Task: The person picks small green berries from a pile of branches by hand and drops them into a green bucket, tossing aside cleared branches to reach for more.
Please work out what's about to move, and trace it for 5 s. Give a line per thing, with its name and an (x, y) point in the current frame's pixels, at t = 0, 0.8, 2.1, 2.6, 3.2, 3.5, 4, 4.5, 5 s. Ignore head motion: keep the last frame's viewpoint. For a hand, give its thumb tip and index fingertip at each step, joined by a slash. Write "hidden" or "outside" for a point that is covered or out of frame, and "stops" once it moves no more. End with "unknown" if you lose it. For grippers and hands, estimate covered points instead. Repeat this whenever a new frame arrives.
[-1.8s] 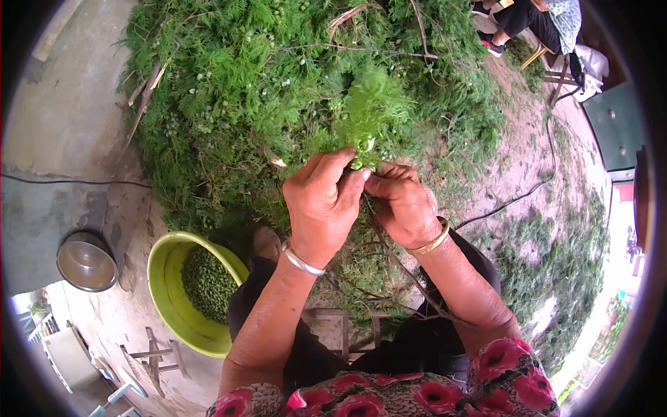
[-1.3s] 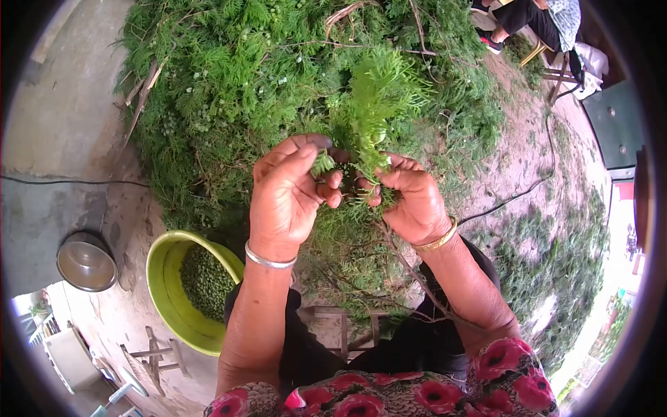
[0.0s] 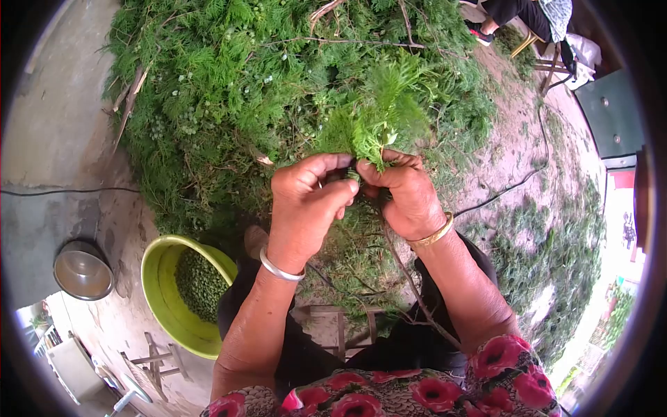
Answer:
cypress branch with long woody stem: (375, 179) (372, 180) (364, 193) (358, 192) (360, 196) (361, 198) (365, 199) (367, 195) (353, 173)
handful of small green berries: (352, 177) (327, 168) hidden hidden hidden hidden (308, 177) (293, 175) (275, 174)
left hand: (353, 184)/(352, 164) (331, 174)/(332, 167) (321, 174)/(324, 178) (336, 164)/(331, 158) (331, 176)/(333, 175) (344, 169)/(340, 176) (298, 144)/(309, 156) (340, 179)/(337, 176) (268, 151)/(277, 148)
right hand: (359, 168)/(358, 161) (361, 152)/(359, 171) (372, 183)/(391, 203) (364, 186)/(373, 204) (368, 189)/(371, 203) (362, 192)/(371, 207) (389, 186)/(366, 194) (372, 185)/(369, 193) (352, 173)/(347, 184)

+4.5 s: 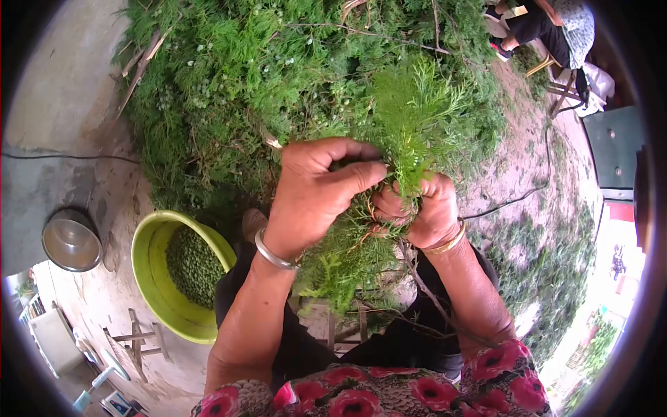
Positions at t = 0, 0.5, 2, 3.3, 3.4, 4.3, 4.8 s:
cypress branch with long woody stem: (398, 190) (384, 166) (381, 168) (391, 167) (389, 168) (415, 180) (418, 182)
handful of small green berries: (331, 159) (315, 154) hidden hidden hidden (213, 184) hidden
left hand: (378, 170)/(373, 166) (311, 129)/(322, 128) (366, 162)/(375, 144) (391, 178)/(389, 164) (392, 174)/(388, 157) (208, 165)/(212, 149) (147, 262)/(134, 256)
right hand: (404, 180)/(400, 188) (382, 165)/(376, 176) (376, 184)/(378, 186) (402, 135)/(389, 141) (399, 136)/(384, 141) (450, 130)/(445, 140) (455, 139)/(456, 150)

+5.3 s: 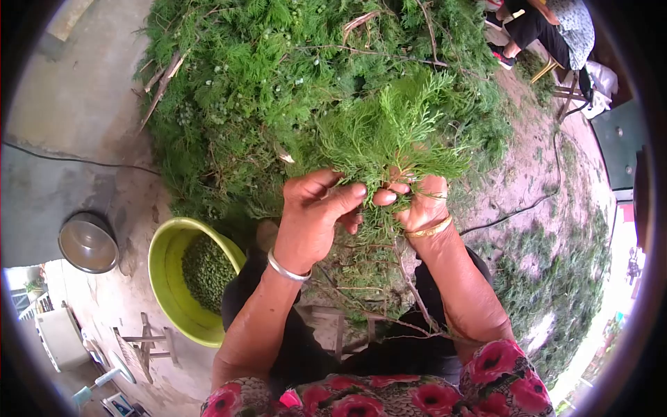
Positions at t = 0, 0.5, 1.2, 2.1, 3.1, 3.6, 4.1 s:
cypress branch with long woody stem: (391, 182) (381, 188) (378, 192) (391, 186) (382, 177) (372, 181) (389, 177)
left hand: (362, 187)/(359, 192) (358, 190)/(354, 188) (354, 187)/(361, 180) (362, 196)/(362, 186) (307, 144)/(341, 150) (336, 156)/(346, 147) (354, 177)/(357, 173)
right hand: (424, 140)/(404, 147) (412, 146)/(396, 159) (394, 157)/(380, 166) (423, 141)/(410, 145) (356, 187)/(361, 168) (352, 190)/(356, 185) (374, 174)/(376, 175)

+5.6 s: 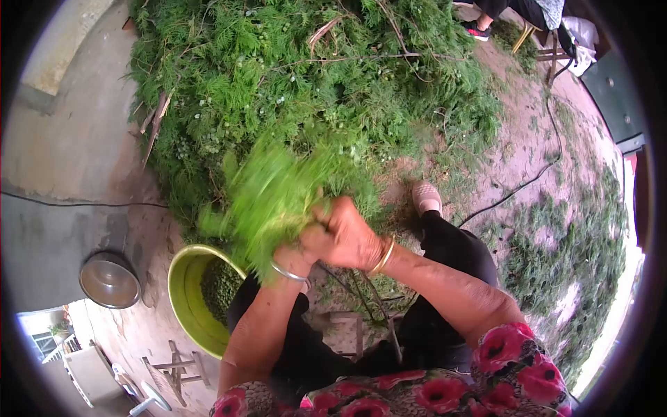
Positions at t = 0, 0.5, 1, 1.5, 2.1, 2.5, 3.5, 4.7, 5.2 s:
cypress branch with long woody stem: (297, 214) (329, 247) hidden hidden hidden hidden hidden hidden hidden
leafy cypress sprig with berry clusters: hidden (258, 154) (270, 168) (337, 169) (340, 174) (335, 184) (330, 178) (334, 189) (339, 186)
handful of small green berries: hidden hidden hidden hidden hidden hidden (245, 169) (265, 167) (290, 165)
left hand: (325, 217)/(331, 200) (278, 186)/(293, 180) (284, 179)/(281, 174) (342, 220)/(326, 183) (293, 183)/(295, 178) (257, 172)/(257, 162) (241, 152)/(247, 147) (241, 156)/(268, 149) (293, 176)/(298, 149)
right hand: (311, 239)/(317, 235) (316, 276)/(290, 237) (346, 170)/(347, 179) (373, 171)/(370, 163) (360, 161)/(357, 167) (345, 172)/(358, 184) (340, 172)/(341, 167) (343, 174)/(345, 174) (328, 170)/(338, 155)

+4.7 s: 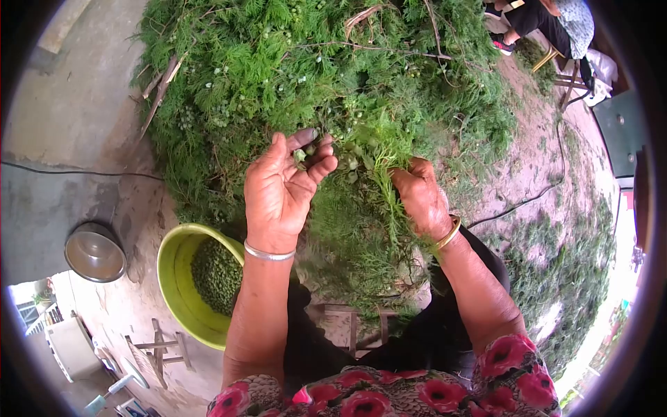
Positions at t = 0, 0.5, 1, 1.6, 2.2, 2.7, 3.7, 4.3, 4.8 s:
leafy cypress sprig with berry clusters: (373, 188) (385, 187) (389, 186) (392, 188) (390, 185) (387, 184) (378, 188) (379, 186) (384, 184)
handful of small green berries: (302, 154) (335, 157) hidden hidden hidden hidden hidden (286, 150) hidden
left hand: (277, 138)/(307, 134) (337, 170)/(346, 140) (362, 189)/(376, 161) (369, 184)/(374, 175) (364, 164)/(357, 148) (348, 164)/(344, 145) (326, 154)/(333, 146) (265, 138)/(291, 137) (337, 160)/(341, 162)
right hand: (387, 174)/(386, 173) (378, 169)/(385, 153) (381, 176)/(388, 159) (393, 178)/(389, 164) (394, 185)/(385, 174) (405, 186)/(390, 176) (378, 191)/(380, 167) (417, 169)/(398, 172) (401, 168)/(397, 167)

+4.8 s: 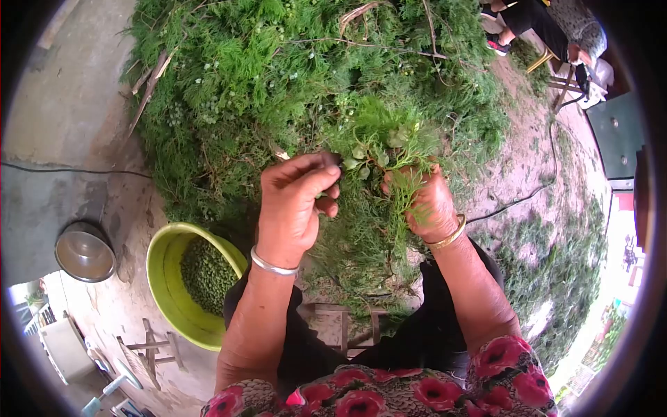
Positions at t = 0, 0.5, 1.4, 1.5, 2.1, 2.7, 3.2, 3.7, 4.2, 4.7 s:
leafy cypress sprig with berry clusters: (377, 186) (377, 187) (380, 185) (381, 183) (386, 183) (382, 187) (392, 190) (391, 184) (393, 193) (390, 188)
left hand: (330, 161)/(334, 163) (349, 173)/(342, 168) (349, 167)/(347, 169) (318, 149)/(322, 154) (357, 183)/(358, 160) (349, 187)/(354, 175) (363, 182)/(365, 175) (377, 189)/(370, 177) (363, 187)/(358, 179) (382, 187)/(373, 171)
right hand: (396, 170)/(391, 168) (384, 192)/(378, 184) (390, 192)/(388, 182) (391, 200)/(392, 192) (399, 195)/(400, 183) (396, 205)/(384, 182) (396, 203)/(392, 190) (398, 195)/(395, 186) (402, 194)/(394, 196) (402, 201)/(395, 192)

